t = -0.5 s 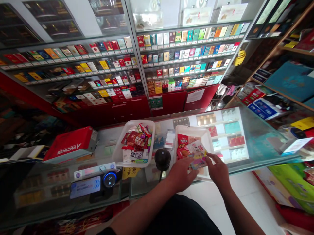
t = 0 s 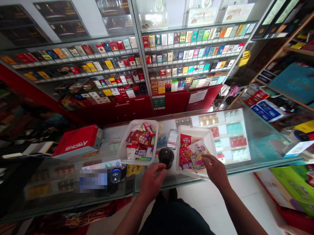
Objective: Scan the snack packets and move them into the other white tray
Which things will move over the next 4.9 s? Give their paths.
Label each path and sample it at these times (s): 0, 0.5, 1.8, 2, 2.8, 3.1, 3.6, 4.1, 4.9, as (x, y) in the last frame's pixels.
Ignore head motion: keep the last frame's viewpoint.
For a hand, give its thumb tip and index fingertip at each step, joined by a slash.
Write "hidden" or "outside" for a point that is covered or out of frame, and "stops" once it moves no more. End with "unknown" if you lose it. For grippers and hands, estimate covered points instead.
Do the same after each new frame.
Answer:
dark red snack packet: (141, 138) (141, 138) (134, 136) (134, 136) (134, 136) (136, 134) (144, 135) (150, 136) (162, 139)
left hand: (165, 170)/(167, 167) (133, 172)/(135, 170) (135, 144)/(136, 142) (135, 144)/(136, 142) (135, 143)/(137, 140) (137, 141)/(138, 140) (141, 140)/(143, 140) (147, 143)/(149, 140) (155, 142)/(154, 136)
right hand: (203, 158)/(202, 156) (181, 162)/(181, 161) (141, 143)/(143, 141) (141, 142)/(142, 142) (144, 138)/(142, 140) (146, 141)/(146, 138) (153, 142)/(153, 140) (154, 134)/(155, 132) (174, 138)/(176, 133)

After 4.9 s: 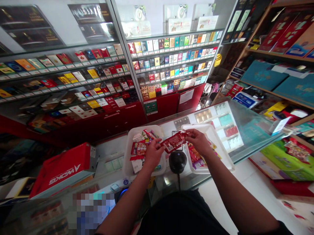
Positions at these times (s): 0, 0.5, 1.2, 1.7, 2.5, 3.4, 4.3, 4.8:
dark red snack packet: (174, 142) (180, 142) (190, 140) (212, 144) (201, 154) stops
dark red snack packet: (139, 149) (139, 149) (139, 149) (139, 149) (139, 149) (142, 149) (146, 148) (151, 153)
left hand: (166, 146)/(162, 141) (170, 146)/(170, 140) (181, 145)/(182, 145) (207, 159)/(207, 159) (191, 156)/(191, 157) (136, 152)/(130, 149) (141, 153)/(140, 152) (148, 160)/(151, 158)
right hand: (186, 138)/(185, 133) (191, 141)/(190, 137) (201, 138)/(200, 137) (219, 139)/(217, 137) (197, 136)/(196, 136) (152, 150)/(150, 152) (148, 142)/(148, 146) (150, 145)/(152, 149)

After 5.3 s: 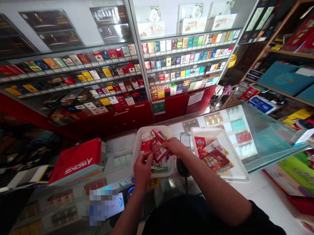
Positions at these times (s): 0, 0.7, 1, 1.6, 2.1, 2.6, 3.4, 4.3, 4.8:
dark red snack packet: (159, 149) (157, 143) (160, 142) (170, 142) (173, 139) (183, 140) (188, 143) (214, 147) (224, 149)
left hand: (152, 155)/(151, 155) (151, 146)/(149, 144) (156, 145)/(153, 143) (168, 151)/(164, 146) (168, 148)/(163, 144) (175, 144)/(170, 139) (178, 146)/(178, 140) (202, 146)/(205, 149) (225, 164)/(225, 167)

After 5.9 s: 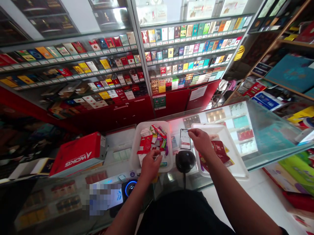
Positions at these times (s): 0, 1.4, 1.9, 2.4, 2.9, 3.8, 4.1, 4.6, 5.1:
bright red snack packet: (145, 145) (145, 144) (147, 148) (150, 143) (159, 134) (175, 132) (177, 134) (180, 135) (182, 136)
left hand: (162, 156)/(161, 153) (145, 152)/(143, 150) (140, 147)/(144, 148) (142, 143)/(140, 142) (151, 132)/(149, 132) (168, 132)/(164, 127) (171, 135)/(168, 129) (174, 137)/(171, 131) (174, 135)/(171, 132)
right hand: (189, 133)/(188, 133) (143, 149)/(148, 148) (149, 149)/(153, 148) (158, 146)/(160, 145) (171, 140)/(170, 137) (189, 136)/(187, 133) (192, 138)/(190, 136) (194, 141)/(191, 139) (195, 142)/(193, 140)

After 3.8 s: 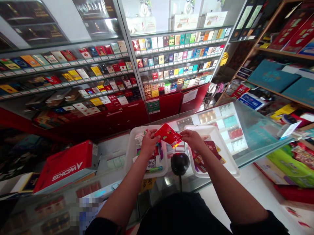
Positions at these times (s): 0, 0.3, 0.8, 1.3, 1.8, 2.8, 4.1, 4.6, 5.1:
bright red snack packet: (169, 135) (171, 137) (174, 138) (175, 139) (176, 135) (176, 141) (188, 136) (217, 143) (217, 148)
left hand: (161, 136)/(157, 131) (164, 138)/(161, 133) (168, 140)/(164, 135) (168, 139)/(164, 136) (167, 135)/(163, 134) (164, 142)/(163, 136) (176, 139)/(176, 134) (217, 142)/(214, 133) (192, 141)/(192, 137)
right hand: (182, 139)/(180, 135) (185, 140)/(183, 138) (187, 142)/(185, 141) (188, 144)/(186, 142) (185, 143)/(184, 142) (187, 146)/(184, 144) (200, 139)/(200, 135) (225, 135)/(228, 133) (211, 132)/(212, 130)

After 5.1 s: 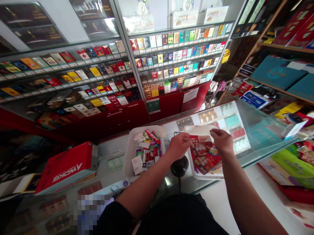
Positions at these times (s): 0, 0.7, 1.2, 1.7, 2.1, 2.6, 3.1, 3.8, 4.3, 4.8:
small white box: (137, 164) (136, 163) (136, 163) (135, 160) (134, 156) (141, 152) (161, 149) (176, 143) (178, 141) (179, 143)
left hand: (191, 142)/(190, 138) (147, 156)/(145, 153) (136, 163)/(134, 160) (136, 162)/(130, 156) (136, 160)/(133, 153) (140, 159)/(138, 150) (160, 155)/(157, 146) (171, 145)/(169, 143) (173, 141)/(172, 140) (172, 142)/(173, 140)
right hand: (211, 133)/(211, 131) (170, 142)/(169, 141) (144, 165)/(141, 162) (144, 161)/(142, 154) (145, 158)/(140, 155) (149, 153)/(149, 149) (168, 144)/(166, 140) (181, 147)/(178, 140) (183, 144)/(181, 141) (183, 143)/(181, 139)

